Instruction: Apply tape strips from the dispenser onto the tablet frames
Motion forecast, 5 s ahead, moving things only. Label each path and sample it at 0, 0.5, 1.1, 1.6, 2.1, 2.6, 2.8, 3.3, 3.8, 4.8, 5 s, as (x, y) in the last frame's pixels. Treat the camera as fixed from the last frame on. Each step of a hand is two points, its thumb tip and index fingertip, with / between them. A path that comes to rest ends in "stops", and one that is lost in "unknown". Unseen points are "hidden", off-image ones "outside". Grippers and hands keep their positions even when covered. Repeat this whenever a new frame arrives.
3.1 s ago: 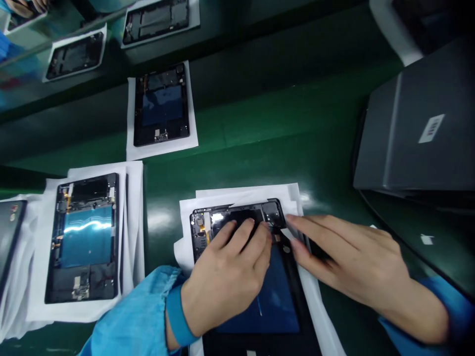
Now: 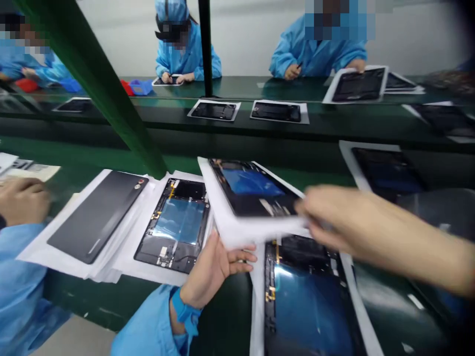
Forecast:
open black tablet frame with blue film: (259, 214) (333, 326) (329, 313) stops
white protective sheet: (241, 227) (283, 305) (285, 242) stops
small white tape strip: hidden hidden hidden hidden outside (372, 287) (376, 289) (370, 284) (367, 288) (368, 276) (360, 273)
left hand: (224, 235)/(249, 241) (300, 299)/(290, 299) (283, 277)/(262, 286) unknown

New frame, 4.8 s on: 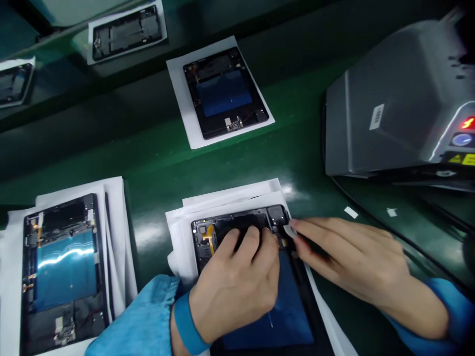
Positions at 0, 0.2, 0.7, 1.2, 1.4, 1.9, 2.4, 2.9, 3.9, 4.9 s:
small white tape strip: (289, 231) (282, 230) (279, 229) stops
small white tape strip: hidden hidden hidden hidden hidden outside (220, 266) (206, 231) hidden hidden
left hand: (269, 267)/(277, 242) (270, 266)/(277, 241) (270, 266)/(277, 241) (268, 259)/(280, 235) (265, 251)/(286, 231) (273, 260)/(291, 237) (210, 285)/(205, 247) (213, 283)/(210, 240) (205, 281)/(206, 251) (204, 255)/(204, 252)
right hand: (298, 235)/(288, 226) (294, 238)/(283, 232) (291, 236)/(281, 232) (302, 275)/(283, 247) (451, 267)/(464, 249) outside (236, 270)/(223, 261) (214, 234)/(210, 230) (182, 181)/(181, 169) unknown

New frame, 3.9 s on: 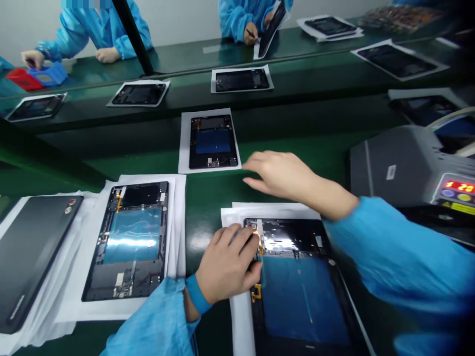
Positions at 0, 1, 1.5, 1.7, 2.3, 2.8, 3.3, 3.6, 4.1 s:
open black tablet frame with blue film: (213, 141) hidden hidden hidden (358, 283) stops
white protective sheet: (185, 143) hidden hidden hidden (303, 292) (318, 290) (316, 295) (312, 297) (308, 301)
left hand: (259, 262)/(260, 239) (260, 240)/(257, 240) (263, 238)/(257, 243) (261, 238)/(258, 244) (264, 238)/(260, 243) (266, 237)/(261, 239) (268, 240)/(263, 246) (269, 240)/(264, 247) (265, 232)/(261, 238)

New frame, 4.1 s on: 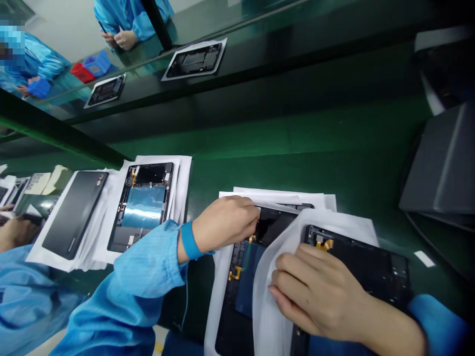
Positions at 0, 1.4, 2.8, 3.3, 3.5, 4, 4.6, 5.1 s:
white protective sheet: (269, 292) (267, 291) (282, 269) (303, 294) (285, 280) (285, 280) (285, 280) (297, 291)
left hand: (255, 219)/(251, 225) (252, 212)/(254, 217) (268, 301)/(259, 255) (285, 290)/(268, 270) (259, 250)/(254, 217) (254, 240)/(253, 215) (251, 237)/(250, 215) (289, 282)/(264, 252)
right hand: (273, 281)/(281, 290) (257, 256)/(248, 247) (257, 219)/(250, 221) (261, 218)/(253, 215) (262, 214)/(257, 211) (256, 218)/(249, 211) (261, 222)/(252, 215) (394, 230)/(392, 206)

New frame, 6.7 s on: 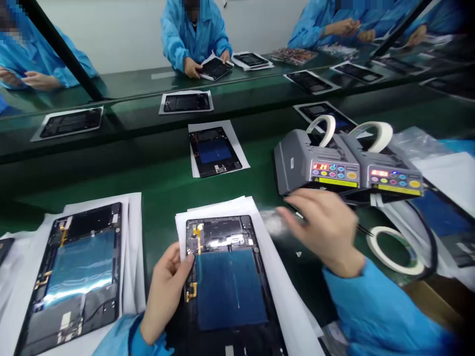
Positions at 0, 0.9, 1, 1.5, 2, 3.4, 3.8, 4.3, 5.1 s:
open black tablet frame with blue film: (230, 289) (241, 289) stops
white protective sheet: (182, 262) (195, 237) stops
small white tape strip: hidden (323, 189) (325, 189) (272, 242) (273, 245) (269, 247) (265, 250) (264, 252) (260, 230)
left hand: (191, 253)/(191, 241) (210, 263)/(210, 240) (232, 266)/(235, 249) (261, 241)/(257, 247) (258, 240)/(261, 245) (257, 250)/(260, 237) (255, 252)/(257, 237) (251, 252)/(253, 238) (253, 256)/(259, 239)
right hand: (275, 212)/(279, 203) (329, 199)/(323, 193) (331, 203)/(325, 196) (275, 242)/(264, 234) (277, 245)/(260, 232) (271, 247)/(260, 232) (269, 251)/(259, 235) (269, 251)/(258, 235) (268, 234)/(261, 226)

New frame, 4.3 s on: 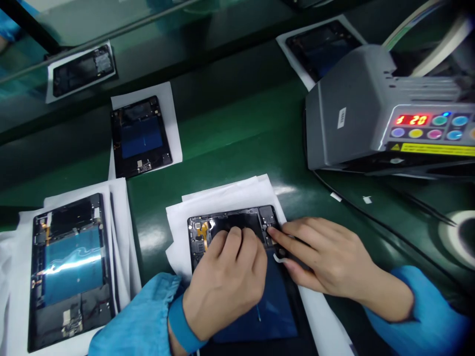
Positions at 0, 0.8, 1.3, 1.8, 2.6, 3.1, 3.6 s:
small white tape strip: (279, 259) (274, 229) (266, 228) (272, 232) (272, 232) (272, 232) hidden
small white tape strip: hidden hidden hidden hidden hidden outside (260, 253)
left hand: (260, 260)/(264, 237) (263, 265)/(272, 238) (264, 265)/(272, 239) (259, 261)/(271, 238) (232, 280)/(244, 251) (195, 274)/(210, 263) (205, 272)/(201, 239)
right hand: (285, 256)/(270, 232) (285, 232)/(275, 223) (280, 235)/(271, 231) (315, 268)/(301, 241) unknown

